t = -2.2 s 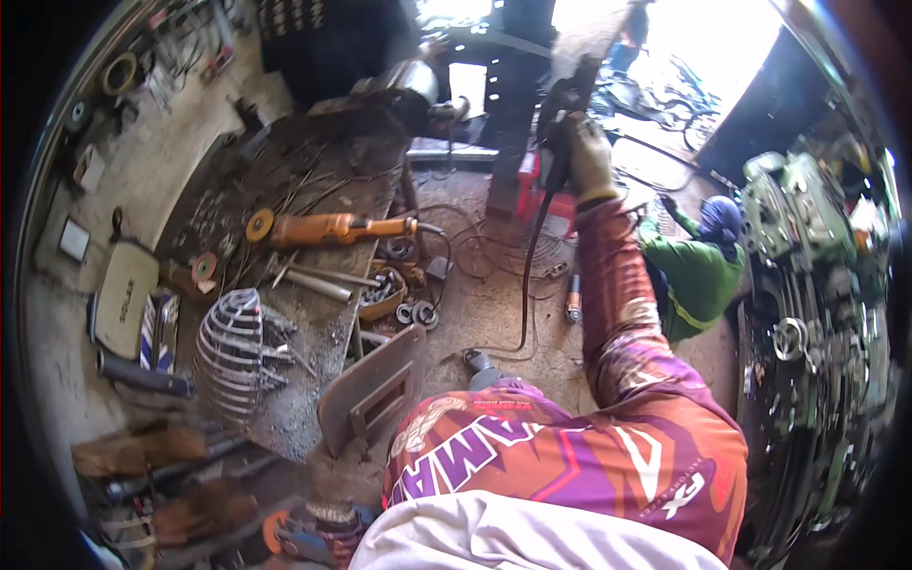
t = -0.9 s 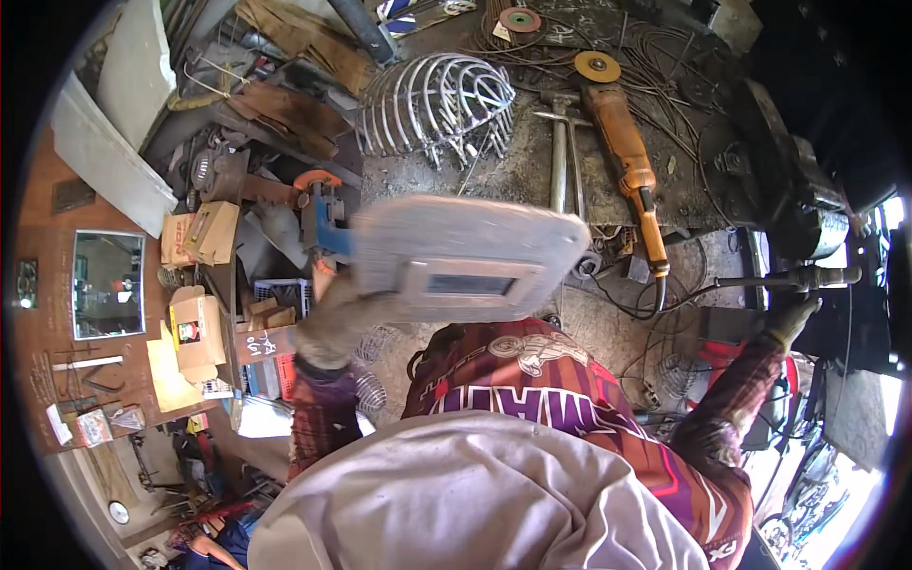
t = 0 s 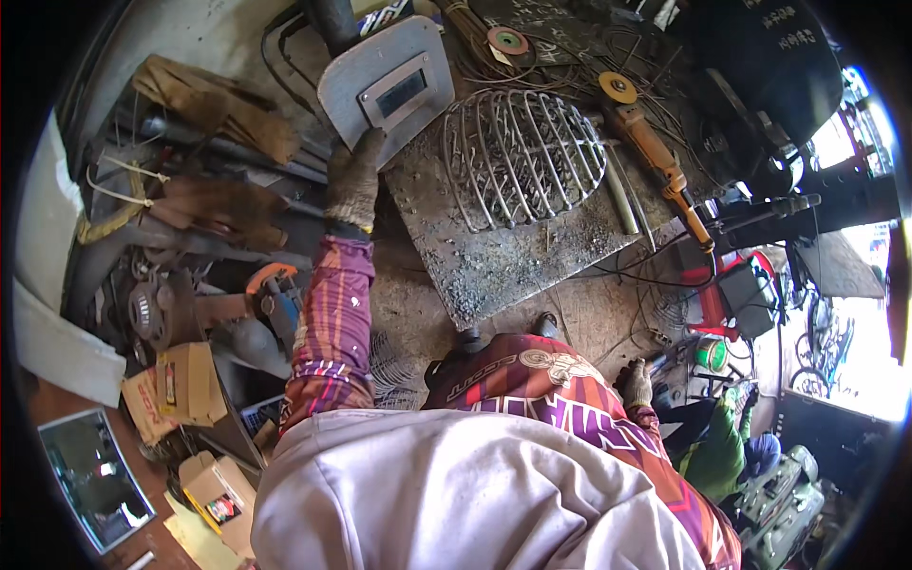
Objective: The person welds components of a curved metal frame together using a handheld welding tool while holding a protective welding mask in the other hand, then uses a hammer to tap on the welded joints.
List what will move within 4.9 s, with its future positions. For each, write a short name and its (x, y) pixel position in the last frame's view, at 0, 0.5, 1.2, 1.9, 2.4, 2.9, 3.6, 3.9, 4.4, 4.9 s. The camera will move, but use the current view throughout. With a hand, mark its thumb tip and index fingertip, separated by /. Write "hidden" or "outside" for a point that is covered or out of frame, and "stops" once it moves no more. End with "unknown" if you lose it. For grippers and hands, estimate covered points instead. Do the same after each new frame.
curved metal cage frame: (522, 157) (522, 157) (522, 157) (525, 141) (465, 275) (491, 280) (488, 277) (488, 278) (489, 277) (477, 279)
metal chipping hammer: (626, 180) (626, 180) (626, 180) (621, 162) (630, 262) (588, 290) (562, 302) (561, 296) (570, 291) (585, 301)
left hand: (378, 133)/(372, 123) (379, 127)/(354, 120) (438, 100)/(452, 107) (415, 93)/(460, 90) (400, 334)/(401, 291) (442, 314)/(435, 287) (461, 302)/(458, 278) (465, 301)/(462, 277) (461, 300)/(462, 278) (431, 321)/(439, 296)
right hand: (641, 359)/(630, 361) (666, 317)/(677, 307) (627, 191)/(638, 187) (635, 192)/(638, 193) (621, 302)/(613, 293) (595, 335)/(590, 322) (568, 346)/(575, 324) (561, 347)/(566, 327) (566, 342)/(573, 319) (577, 346)/(575, 325)

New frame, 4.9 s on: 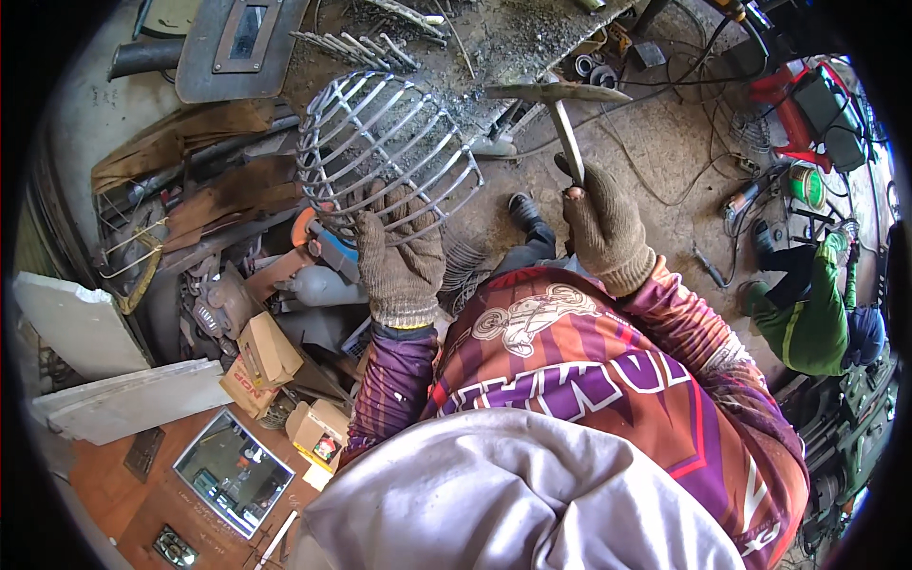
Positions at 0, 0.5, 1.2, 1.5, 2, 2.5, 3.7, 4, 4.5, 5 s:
curved metal cage frame: (386, 157) (386, 159) (384, 160) (384, 157) (384, 156) (336, 171) (363, 159) (364, 159) (310, 185) (281, 198)
metal chipping hammer: (563, 125) (528, 136) (528, 138) (508, 151) (547, 139) (586, 106) (499, 136) (498, 137) (564, 92) (559, 96)
left hand: (363, 223)/(368, 190) (363, 228)/(366, 202) (361, 229)/(365, 200) (357, 224)/(362, 194) (358, 218)/(364, 192) (304, 247)/(311, 219) (341, 205)/(341, 183) (343, 204)/(344, 180) (277, 258)/(284, 231) (258, 282)/(257, 254)
right hand: (575, 192)/(567, 162) (540, 197)/(535, 166) (543, 201)/(540, 163) (543, 206)/(540, 170) (549, 201)/(547, 162) (588, 178)/(579, 148) (527, 197)/(523, 153) (522, 196)/(520, 154) (575, 161)/(571, 141) (581, 161)/(578, 143)

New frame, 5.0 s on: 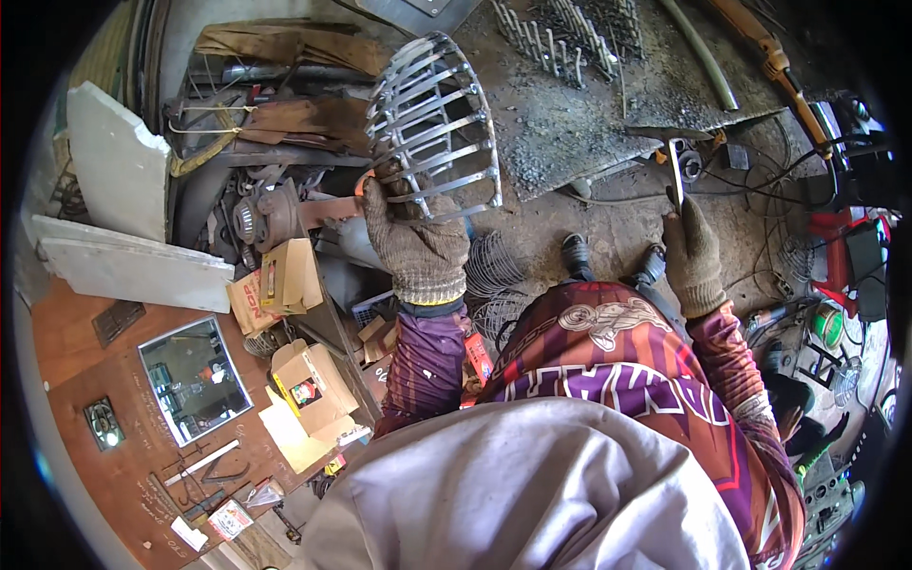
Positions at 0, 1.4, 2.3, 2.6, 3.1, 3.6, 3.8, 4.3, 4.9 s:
curved metal cage frame: (432, 128) (494, 158) (486, 161) (451, 155) (433, 147) (443, 147) (454, 149) (492, 165) (493, 166)
metal chipping hammer: (674, 161) (613, 169) (628, 164) (667, 159) (657, 161) (655, 161) (657, 161) (624, 159) (612, 167)
left hand: (364, 191)/(381, 164) (462, 204)/(464, 180) (452, 212)/(454, 190) (409, 229)/(415, 198) (376, 236)/(386, 199) (378, 235)/(392, 193) (399, 237)/(413, 198) (463, 212)/(461, 184) (465, 213)/(461, 184)
right hand: (671, 219)/(672, 205) (625, 230)/(630, 192) (626, 224)/(632, 195) (660, 219)/(661, 193) (659, 216)/(660, 197) (658, 217)/(661, 199) (657, 218)/(661, 200) (632, 222)/(636, 190) (619, 226)/(626, 190)

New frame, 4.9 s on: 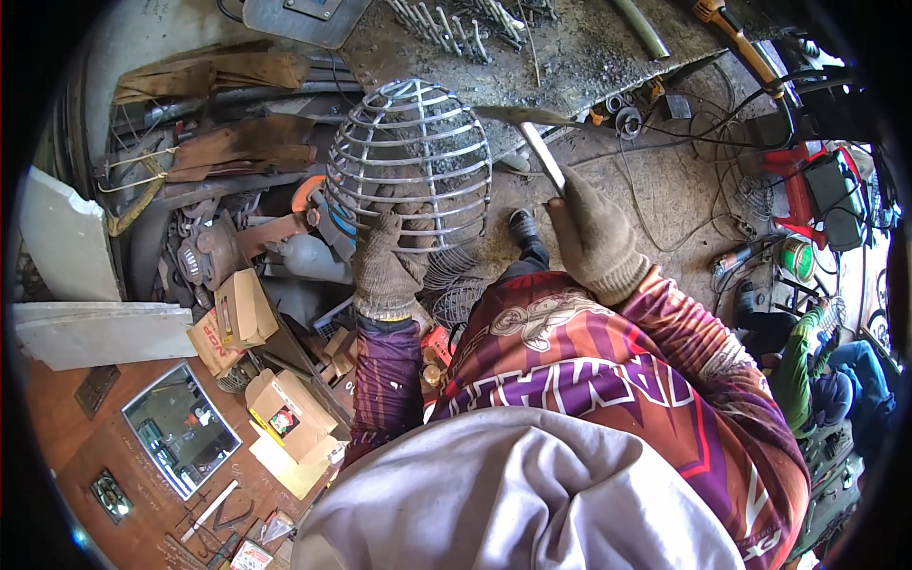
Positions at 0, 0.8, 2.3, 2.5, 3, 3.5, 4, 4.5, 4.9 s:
metal chipping hammer: (537, 144) (540, 118) (525, 108) (518, 109) (494, 108) (496, 99) (487, 99) (473, 97) (470, 109)
left hand: (388, 222)/(381, 191) (390, 229)/(382, 199) (387, 232)/(389, 202) (392, 233)/(395, 205) stops
right hand: (554, 206)/(556, 166) (557, 190)/(557, 148) (549, 181)/(552, 143) (544, 182)/(544, 144) (525, 176)/(526, 136) (525, 168)/(528, 130) (527, 165)/(528, 127) (513, 156)/(513, 124) (512, 168)/(510, 125)

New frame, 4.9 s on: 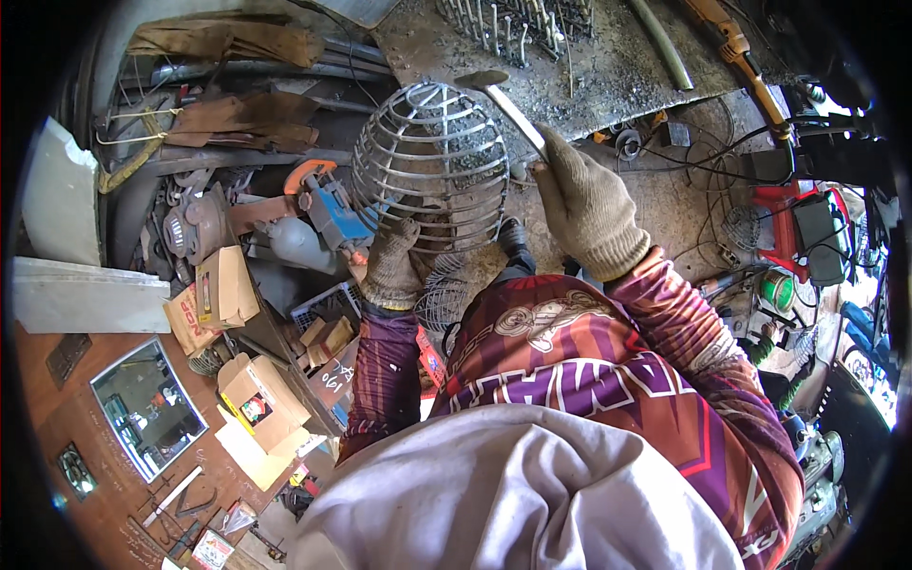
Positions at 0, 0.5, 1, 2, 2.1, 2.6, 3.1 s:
curved metal cage frame: (430, 167) (427, 169) (374, 146) (368, 149) (370, 153) (389, 142) (398, 140)
metal chipping hammer: (509, 108) (584, 71) (669, 93) (656, 41) (649, 38) (651, 46) (654, 53)
left hand: (407, 226)/(412, 197) (387, 230)/(391, 202) (380, 243)/(348, 214) (290, 253)/(306, 209) (291, 253)/(304, 208) (303, 228)/(317, 184) (304, 208)/(314, 177)
right hand: (541, 171)/(544, 130) (593, 142)/(597, 116) (663, 151)/(659, 134) (672, 87)/(676, 69) (671, 79)/(674, 62) (666, 85)/(668, 62) (670, 96)/(677, 75)

